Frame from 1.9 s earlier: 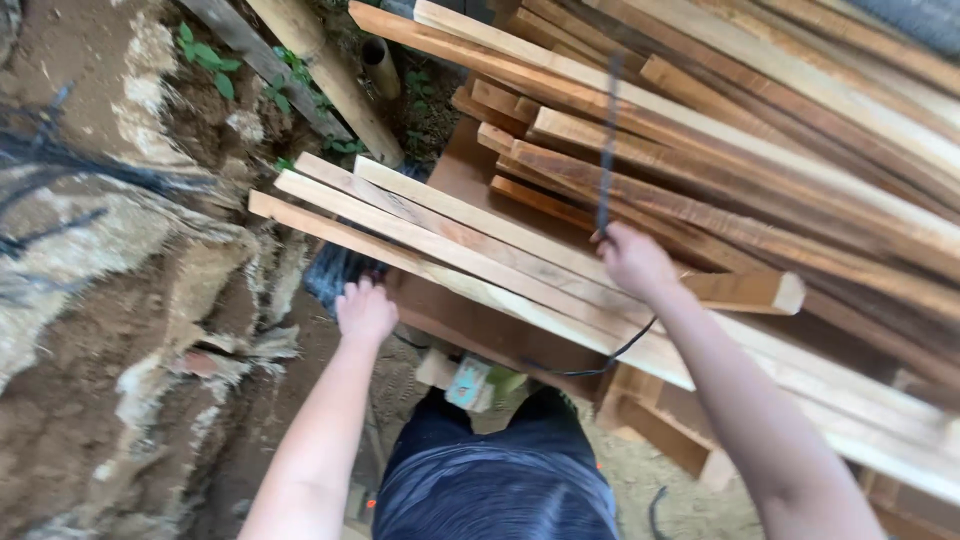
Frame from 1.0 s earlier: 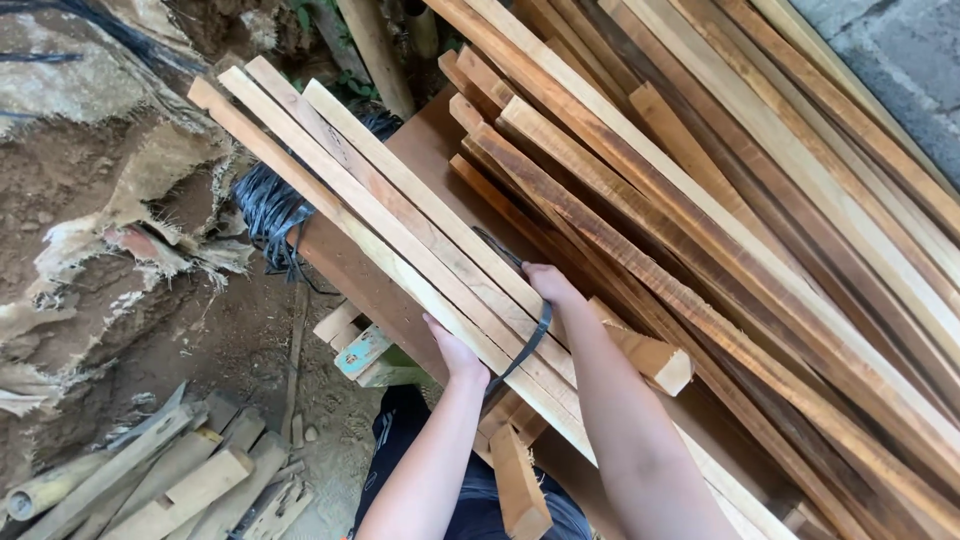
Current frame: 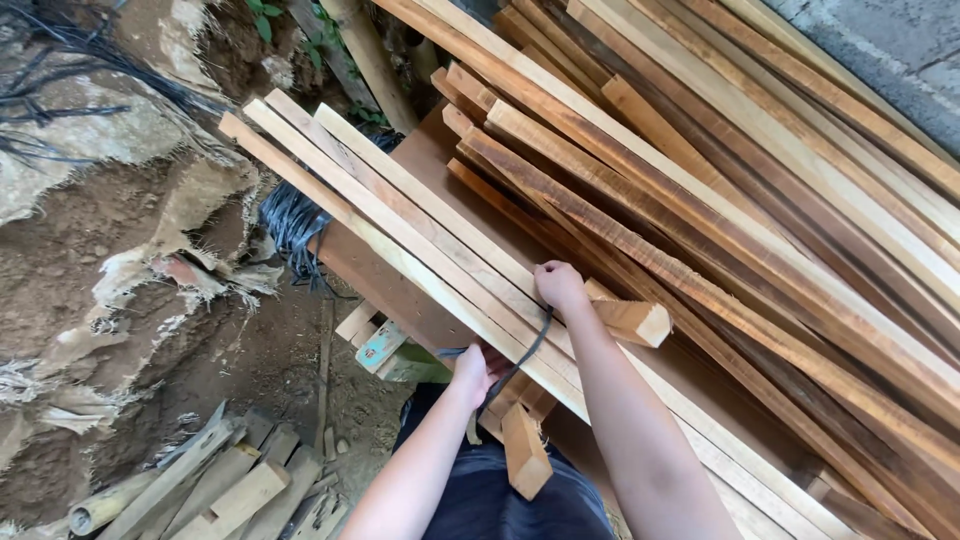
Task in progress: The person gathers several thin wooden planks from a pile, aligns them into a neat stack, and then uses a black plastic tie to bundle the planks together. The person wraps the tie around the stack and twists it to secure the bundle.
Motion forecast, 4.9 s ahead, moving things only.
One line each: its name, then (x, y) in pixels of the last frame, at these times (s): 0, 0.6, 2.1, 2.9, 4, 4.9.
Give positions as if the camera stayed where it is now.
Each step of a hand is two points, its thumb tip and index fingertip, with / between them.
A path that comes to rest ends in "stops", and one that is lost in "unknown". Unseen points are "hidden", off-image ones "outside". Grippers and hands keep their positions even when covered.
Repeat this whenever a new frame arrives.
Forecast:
black plastic tie: (537, 342) (542, 366) (529, 254) (518, 303) (513, 305) (543, 273)
left hand: (481, 342)/(499, 339) (455, 365)/(463, 355) (533, 291)/(526, 307) (550, 266)/(536, 243) (541, 287)/(533, 285) (536, 278)/(521, 291)
right hand: (536, 266)/(540, 271) (554, 286)/(541, 282) (536, 270)/(531, 259) (545, 273)/(539, 271) (544, 283)/(543, 277) (550, 255)/(540, 264)

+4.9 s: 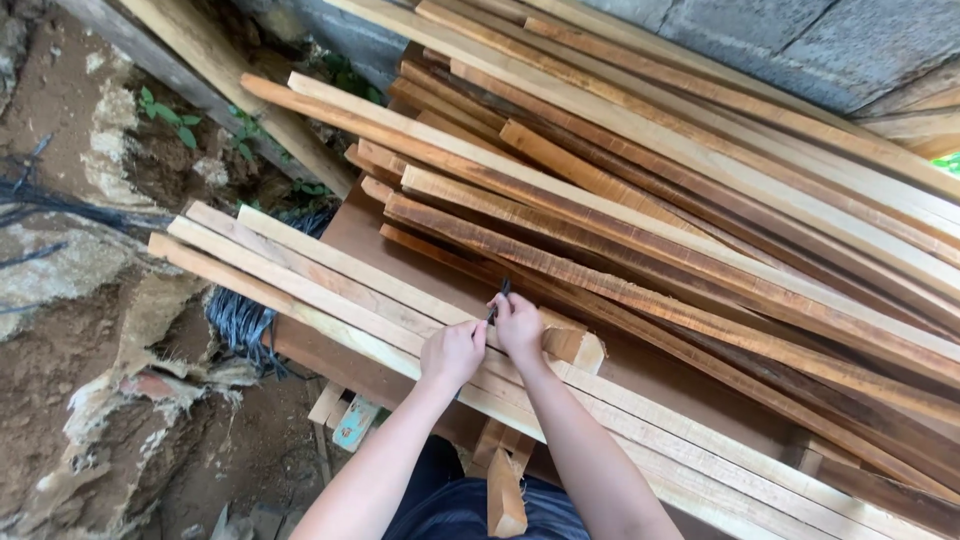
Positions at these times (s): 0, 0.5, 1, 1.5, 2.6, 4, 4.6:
black plastic tie: (494, 315) (474, 341) (473, 343) (492, 313) (479, 295) (476, 302) (474, 306)
bundle of pale wooden planks: (510, 382) (510, 382) (505, 376) (504, 373) (490, 367) stops
left hand: (483, 325)/(474, 339) (475, 384)/(455, 345) (428, 382)/(432, 345) (481, 333)/(486, 302) (482, 310)/(481, 310) (478, 320)/(472, 325) (477, 299)/(469, 310)

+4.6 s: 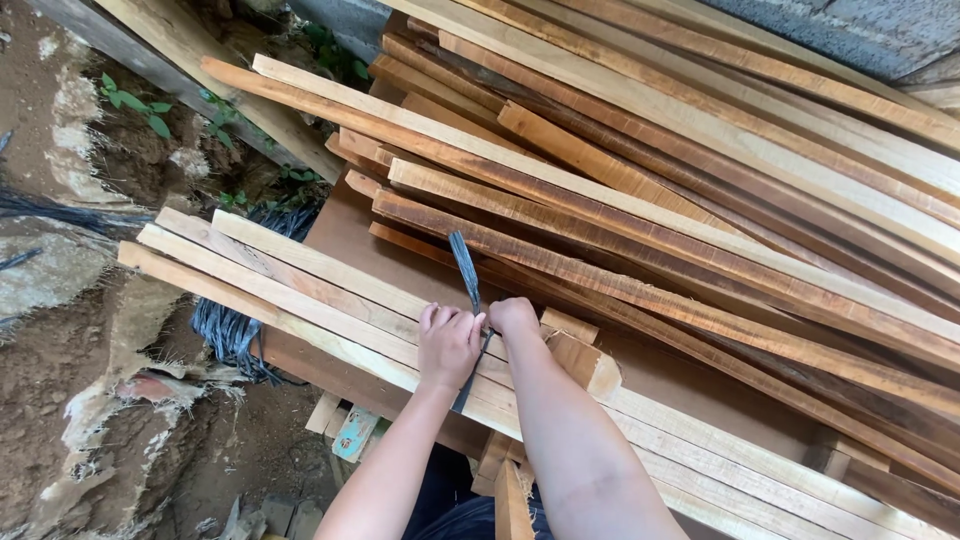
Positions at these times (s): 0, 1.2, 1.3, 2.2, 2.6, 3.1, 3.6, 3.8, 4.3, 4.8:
black plastic tie: (478, 318) (485, 306) (487, 314) (472, 317) (473, 319) (468, 357) (491, 307) (494, 306) (477, 344) (495, 336)
left hand: (483, 317)/(474, 328) (486, 334)/(486, 341) (488, 331)/(485, 338) (478, 329)/(487, 330) (475, 337)/(471, 325) (475, 337)/(479, 317) (481, 309)/(475, 315) (479, 313)/(475, 317) (478, 340)/(485, 337) (483, 344)/(483, 342)
right hand: (498, 309)/(504, 315) (490, 297)/(502, 306) (493, 289)/(503, 307) (498, 314)/(496, 325) (501, 315)/(494, 324) (500, 314)/(495, 323) (501, 311)/(498, 318) (501, 312)/(499, 318) (501, 304)/(500, 315) (496, 304)/(489, 311)

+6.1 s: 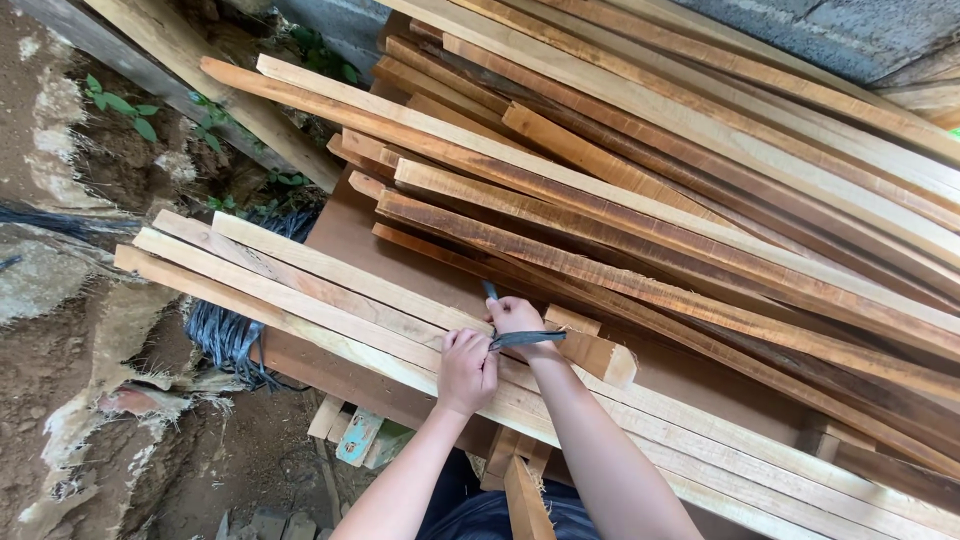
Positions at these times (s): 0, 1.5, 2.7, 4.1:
black plastic tie: (502, 339) (503, 333) (501, 330) (488, 302)
left hand: (496, 351)/(493, 353) (499, 352)/(497, 355) (495, 350)/(494, 357) (488, 312)/(491, 328)

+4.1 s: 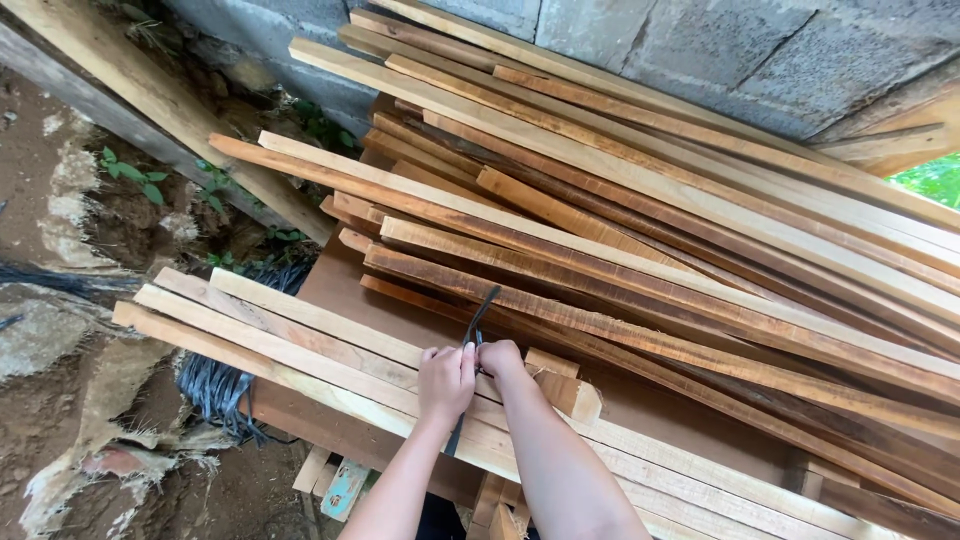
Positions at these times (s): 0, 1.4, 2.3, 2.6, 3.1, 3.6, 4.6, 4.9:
black plastic tie: (475, 339) (481, 386) (490, 371) (490, 373) (489, 372) (488, 369) (488, 379) (497, 377)
left hand: (472, 347)/(475, 363) (467, 360)/(478, 375) (483, 362)/(481, 359) (495, 355)/(488, 359) (487, 358)/(482, 357) (490, 359)/(488, 355) (476, 348)/(473, 344) (493, 360)/(485, 356)
right hand: (477, 353)/(482, 361) (493, 328)/(486, 337) (491, 345)/(488, 352) (495, 347)/(491, 348) (500, 359)/(495, 351) (482, 370)/(491, 371) (502, 402)/(511, 405) (496, 377)/(502, 358)

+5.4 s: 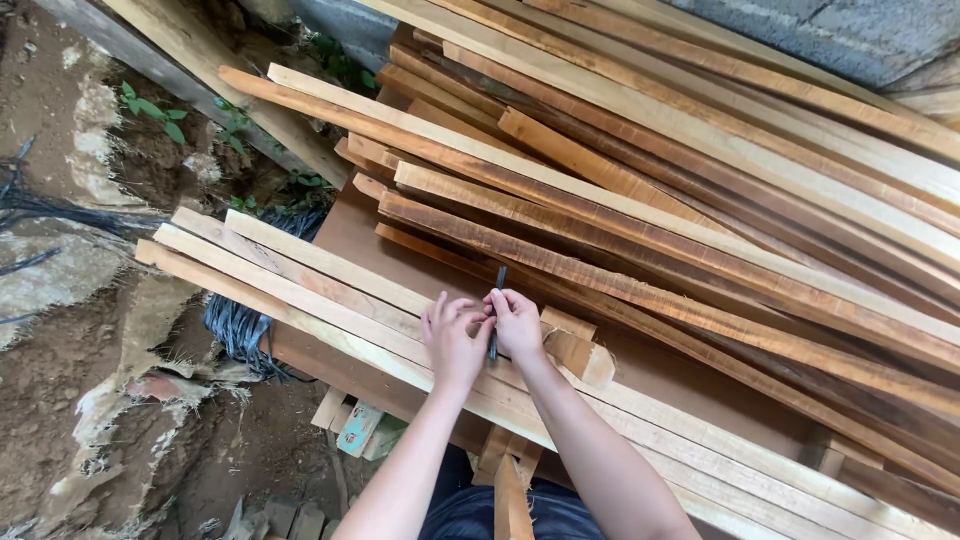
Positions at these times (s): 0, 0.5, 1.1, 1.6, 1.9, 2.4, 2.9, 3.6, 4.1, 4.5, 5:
black plastic tie: (494, 330) (494, 317) (487, 338) (486, 345) (486, 345) (486, 345) (486, 345) (485, 346) (484, 331) (476, 334) (455, 339)
bundle of pale wooden planks: (504, 380) (504, 380) (504, 379) (509, 382) (509, 381) (506, 384) (505, 385) (504, 383) (497, 368) (490, 372) (453, 369)
left hand: (492, 320)/(483, 322) (492, 319)/(489, 320) (426, 368)/(403, 382) (439, 364)/(454, 358) (439, 362)/(449, 358) (430, 364)/(445, 359) (431, 364)/(448, 360) (432, 364)/(452, 360) (463, 368)/(474, 363) (459, 369)/(470, 376) (295, 358)/(298, 352)
right hand: (494, 291)/(485, 301) (493, 272)/(487, 285) (457, 334)/(493, 335) (456, 345)/(481, 334) (456, 342)/(484, 320) (452, 331)/(491, 339) (452, 331)/(489, 343) (468, 306)/(493, 296) (454, 337)/(492, 321) (444, 345)/(487, 310) (304, 396)/(317, 368)

